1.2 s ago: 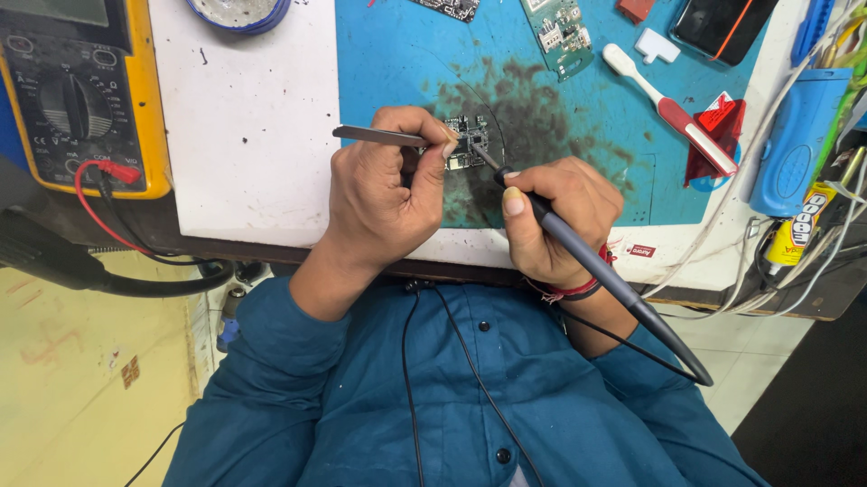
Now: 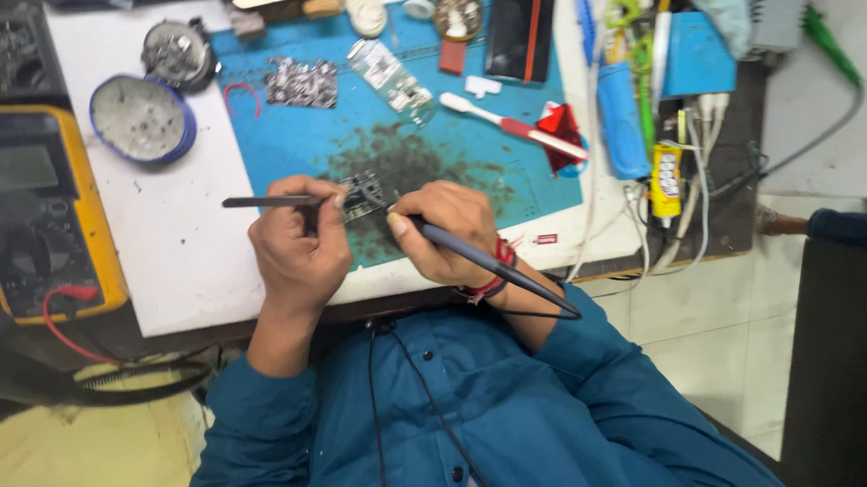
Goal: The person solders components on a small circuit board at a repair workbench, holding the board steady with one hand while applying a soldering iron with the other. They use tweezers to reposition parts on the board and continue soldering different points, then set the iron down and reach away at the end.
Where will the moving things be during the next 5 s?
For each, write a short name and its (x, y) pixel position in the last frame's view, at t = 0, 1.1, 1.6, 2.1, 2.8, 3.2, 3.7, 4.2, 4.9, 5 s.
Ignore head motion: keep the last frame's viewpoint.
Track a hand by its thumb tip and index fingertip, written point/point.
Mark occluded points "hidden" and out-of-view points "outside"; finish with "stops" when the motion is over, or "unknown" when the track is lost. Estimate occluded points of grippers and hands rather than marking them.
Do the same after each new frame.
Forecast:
grey soldering iron: (463, 249) (447, 174) (452, 184) (483, 222) (489, 237) stops
metal tweezers: (284, 202) (290, 133) (290, 145) (309, 182) (316, 194) stops
left hand: (333, 195)/(323, 189) (336, 139)/(322, 133) (334, 149)/(323, 145) (350, 180)/(339, 176) (360, 192)/(347, 189) stops
right hand: (393, 218)/(399, 214) (392, 160)/(397, 159) (395, 170)/(400, 169) (411, 197)/(418, 199) (423, 211)/(429, 213) stops

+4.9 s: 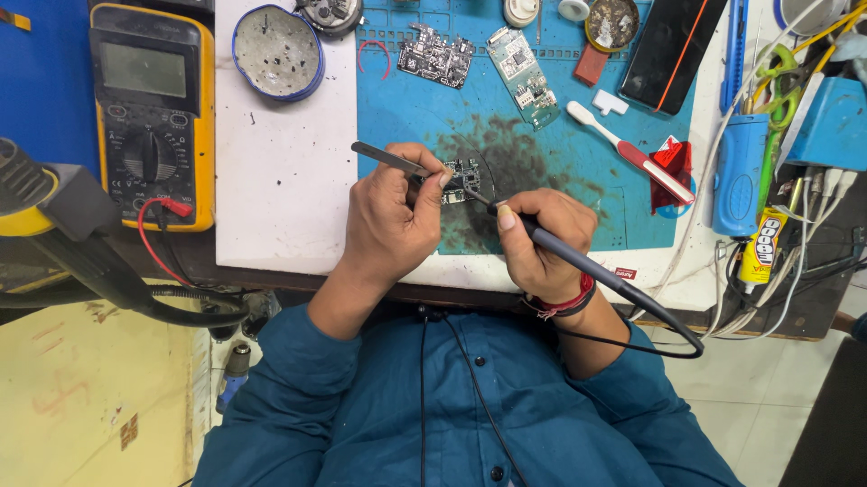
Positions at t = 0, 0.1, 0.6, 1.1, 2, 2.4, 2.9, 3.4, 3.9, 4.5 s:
grey soldering iron: (568, 253) (568, 253) (564, 254) (561, 260) (558, 261) (556, 260) (557, 261) (550, 263) (555, 263) (531, 193)
metal tweezers: (400, 162) (400, 162) (399, 162) (397, 161) (398, 163) (396, 163) (396, 163) (397, 163) (397, 157) (333, 192)
left hand: (445, 171)/(434, 164) (445, 172)/(434, 165) (445, 172)/(434, 165) (443, 168)/(432, 164) (444, 171)/(433, 166) (443, 171)/(432, 166) (443, 171)/(432, 166) (443, 171)/(432, 166) (442, 166)/(429, 159) (395, 188)/(377, 177)
right hand: (504, 207)/(509, 211) (504, 207)/(509, 210) (499, 206)/(508, 212) (497, 207)/(505, 213) (496, 206)/(505, 208) (496, 207)/(503, 209) (495, 207)/(502, 209) (493, 209)/(501, 209) (498, 207)/(504, 209) (454, 134)/(475, 99)

